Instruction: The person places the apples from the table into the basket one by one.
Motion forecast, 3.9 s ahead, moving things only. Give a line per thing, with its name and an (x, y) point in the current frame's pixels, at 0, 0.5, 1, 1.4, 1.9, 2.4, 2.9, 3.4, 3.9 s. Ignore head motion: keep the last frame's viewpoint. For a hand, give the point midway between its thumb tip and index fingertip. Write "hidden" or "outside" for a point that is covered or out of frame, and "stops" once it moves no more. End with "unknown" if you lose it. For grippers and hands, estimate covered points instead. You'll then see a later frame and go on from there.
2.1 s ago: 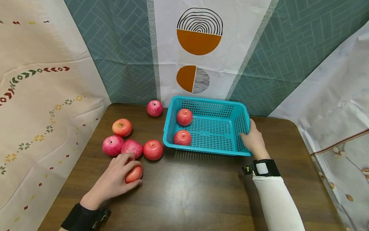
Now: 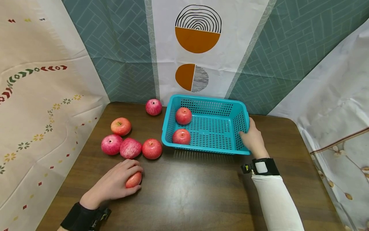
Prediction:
red-orange apple: (133, 178) (136, 177) (140, 175) (147, 170) (158, 155) (177, 135) (192, 125) (199, 127) (201, 124)
left hand: (140, 181) (143, 179) (149, 177) (156, 174) (166, 157) (185, 138) (197, 130) (204, 133) (204, 129)

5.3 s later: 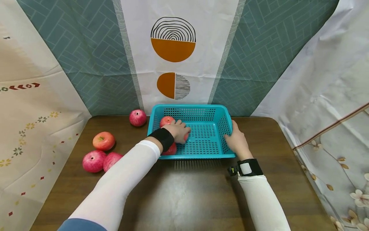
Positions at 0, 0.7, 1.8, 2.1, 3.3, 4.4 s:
pink mottled apple: (113, 162) (113, 162) (113, 162) (113, 162) (112, 163) (108, 178)
left hand: (186, 137) (185, 137) (172, 156) (154, 165) (116, 162) (119, 184)

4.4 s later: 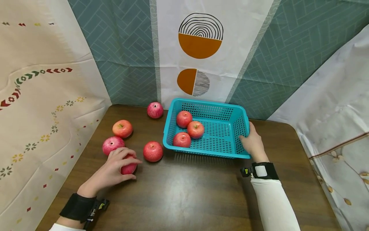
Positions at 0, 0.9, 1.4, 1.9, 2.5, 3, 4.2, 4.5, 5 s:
pink mottled apple: (128, 165) (129, 167) (129, 167) (131, 166) (152, 158) (180, 149) (201, 139) stops
left hand: (136, 172) (136, 170) (136, 171) (138, 167) (161, 160) (188, 152) (207, 139) (208, 139) (209, 144)

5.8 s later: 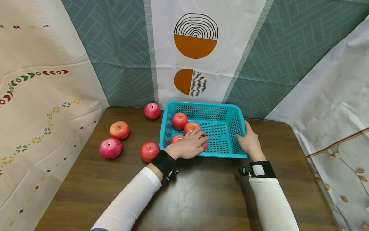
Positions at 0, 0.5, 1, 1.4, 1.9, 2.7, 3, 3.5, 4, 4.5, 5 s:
left hand: (206, 142) (205, 142) (207, 143) (206, 143) (205, 143) (198, 142) (173, 141) (152, 146) (158, 151) stops

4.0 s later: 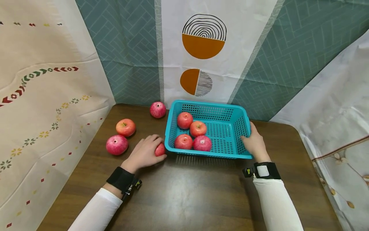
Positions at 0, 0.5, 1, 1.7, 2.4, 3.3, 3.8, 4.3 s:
red apple: (157, 149) (157, 149) (156, 149) (153, 147) (148, 137) (177, 116) (198, 114) (204, 114)
left hand: (163, 150) (163, 152) (162, 152) (159, 148) (154, 136) (181, 114) (205, 117) (209, 115)

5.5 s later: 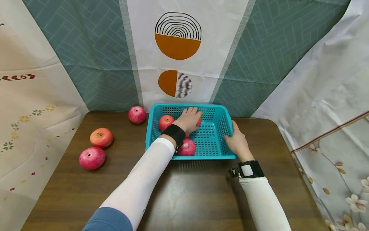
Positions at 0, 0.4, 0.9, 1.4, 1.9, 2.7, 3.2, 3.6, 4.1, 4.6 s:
left hand: (200, 122) (199, 124) (197, 126) (197, 125) (197, 125) (196, 124) (196, 129) (190, 145) (167, 158) (136, 155)

